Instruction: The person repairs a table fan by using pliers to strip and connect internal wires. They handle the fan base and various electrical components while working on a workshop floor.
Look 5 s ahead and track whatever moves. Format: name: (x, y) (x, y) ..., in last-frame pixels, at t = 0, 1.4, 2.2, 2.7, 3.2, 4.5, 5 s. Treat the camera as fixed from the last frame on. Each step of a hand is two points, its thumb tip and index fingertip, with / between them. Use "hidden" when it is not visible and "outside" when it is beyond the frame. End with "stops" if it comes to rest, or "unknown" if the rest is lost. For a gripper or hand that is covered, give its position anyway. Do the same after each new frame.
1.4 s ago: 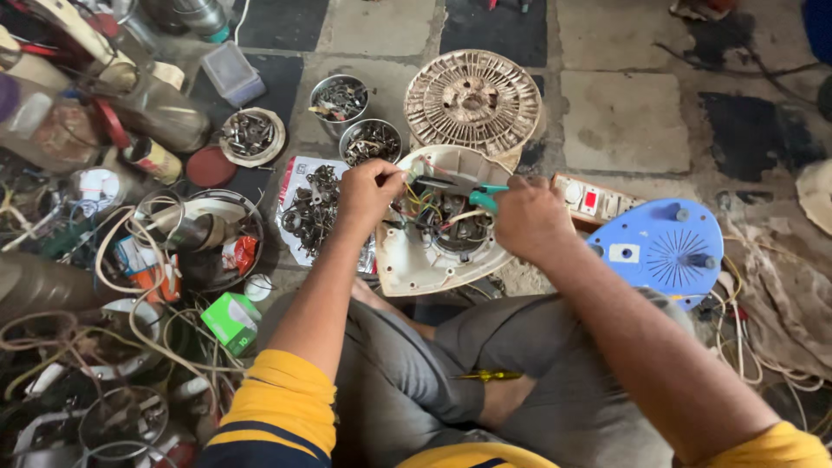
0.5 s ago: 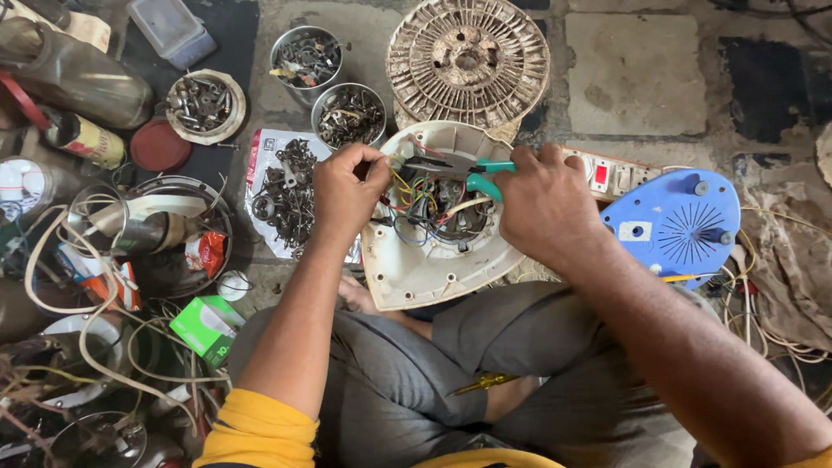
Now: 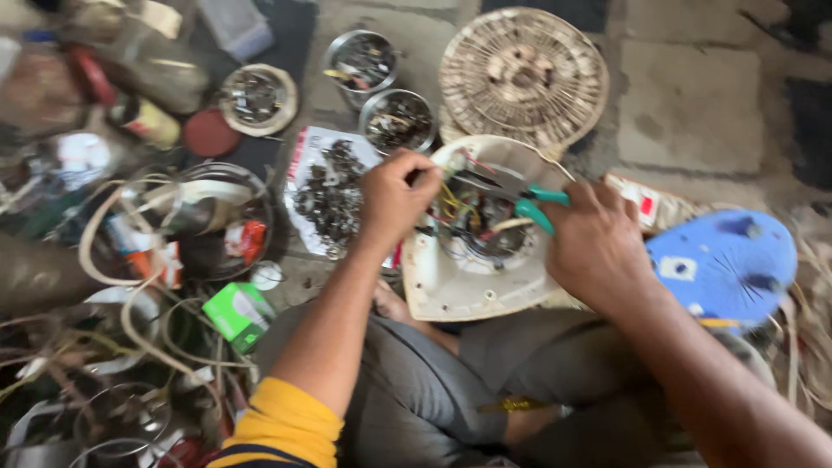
teal-handled long-nose pliers: (517, 198) (518, 205) (522, 206) (522, 206) (523, 206) (522, 207) (582, 211)
right hand: (559, 235)/(543, 210) (562, 244)/(552, 223) (562, 242)/(554, 221) (565, 238)/(555, 221) (565, 239)/(557, 222) (564, 242)/(556, 224) (624, 267)/(615, 221)

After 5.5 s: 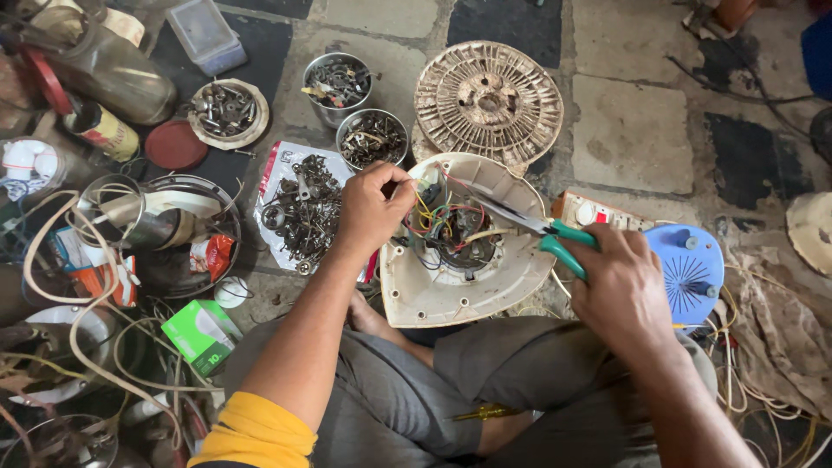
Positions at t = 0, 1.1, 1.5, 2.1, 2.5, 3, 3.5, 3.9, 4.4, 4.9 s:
teal-handled long-nose pliers: (541, 230) (497, 215) (498, 220) (501, 210) (500, 171) (478, 145) (478, 136) (477, 136) (475, 139) (469, 138)
thin yellow internal wire: (424, 205) (423, 208) (421, 206) (425, 205) (427, 204) (435, 197) stops
right hand: (579, 272)/(564, 241) (535, 246)/(520, 227) (537, 259)/(522, 232) (546, 245)/(526, 225) (550, 183)/(535, 163) (530, 137)/(511, 124) (534, 129)/(507, 116) (536, 126)/(508, 114) (520, 132)/(513, 119) (514, 116)/(520, 103)

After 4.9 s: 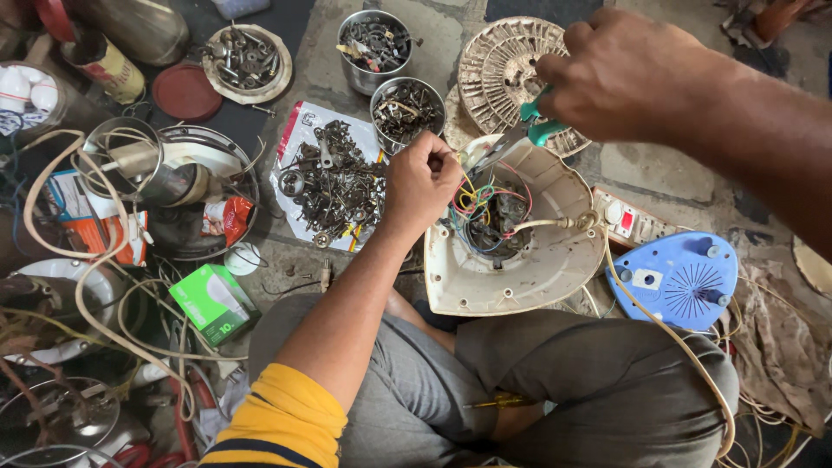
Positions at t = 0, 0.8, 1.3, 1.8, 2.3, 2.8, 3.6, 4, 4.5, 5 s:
teal-handled long-nose pliers: (524, 125) (529, 116) (522, 121) (505, 109) (500, 104) (520, 109) (540, 106) (662, 236) (622, 231) (615, 232)
right hand: (579, 109)/(587, 96) (590, 107)/(578, 97) (588, 106)/(568, 97) (552, 83)/(548, 75) (551, 75)/(534, 76) (575, 88)/(559, 77) (609, 94)/(587, 86) (663, 276)/(652, 237) (631, 274)/(626, 242) (625, 272)/(619, 241)

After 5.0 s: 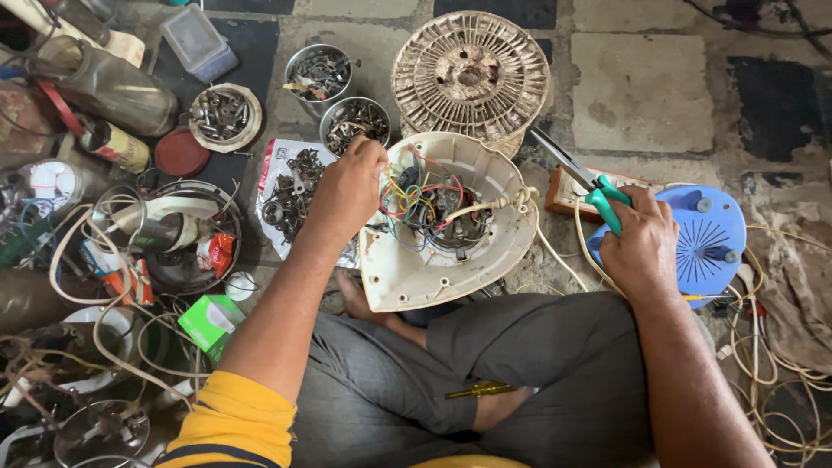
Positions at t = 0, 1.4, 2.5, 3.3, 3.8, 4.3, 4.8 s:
teal-handled long-nose pliers: (597, 191) (583, 191) (467, 182) (466, 184) (467, 187) (470, 176) (473, 172)
left hand: (382, 164)/(380, 159) (396, 164)/(392, 163) (366, 178)/(368, 170) stops
right hand: (617, 234)/(604, 200) (607, 237)/(594, 200) (510, 213)/(504, 202) (508, 216)/(503, 208) (506, 218)/(495, 206) (519, 200)/(505, 193) (516, 189)/(501, 179)

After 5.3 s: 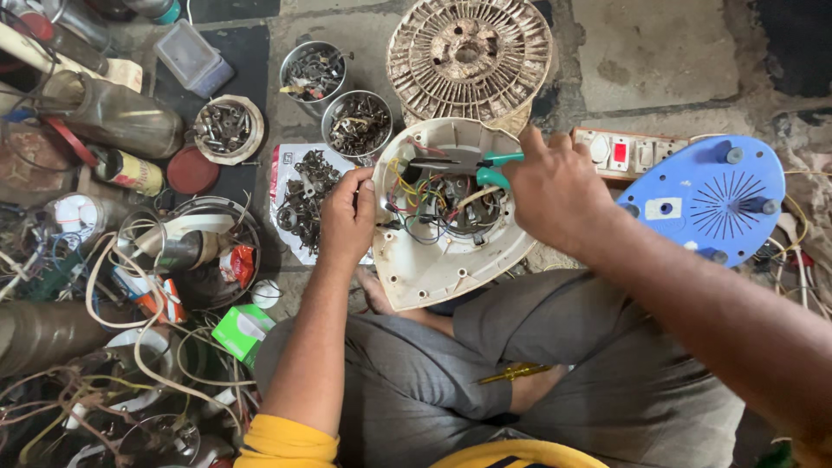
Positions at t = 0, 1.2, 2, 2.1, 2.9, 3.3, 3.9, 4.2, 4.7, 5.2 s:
left hand: (370, 182)/(374, 171) (370, 181)/(375, 170) (370, 180)/(372, 161) (371, 180)/(372, 160) stops
right hand: (529, 188)/(517, 179) (520, 204)/(511, 184) (515, 196)/(514, 181) (514, 196)/(514, 179) (514, 205)/(514, 185) (516, 208)/(517, 192) (524, 205)/(521, 190) stops

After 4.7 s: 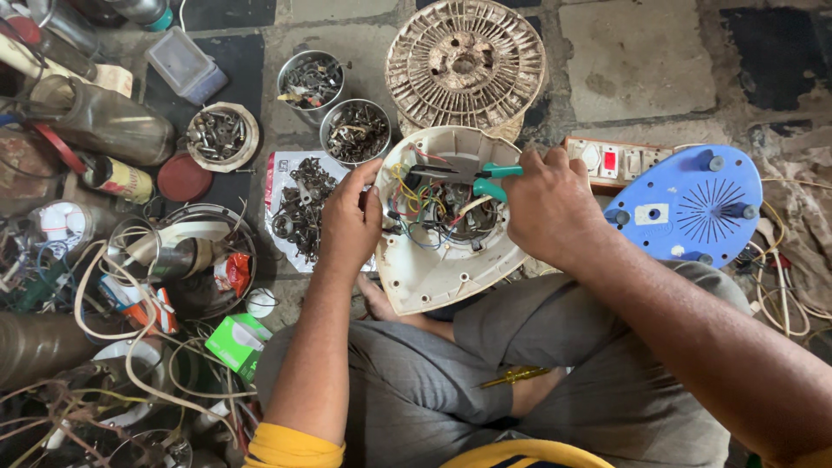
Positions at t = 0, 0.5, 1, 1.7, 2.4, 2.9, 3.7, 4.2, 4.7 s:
right hand: (525, 209)/(515, 192) (527, 209)/(515, 191) (526, 195)/(514, 185) stops

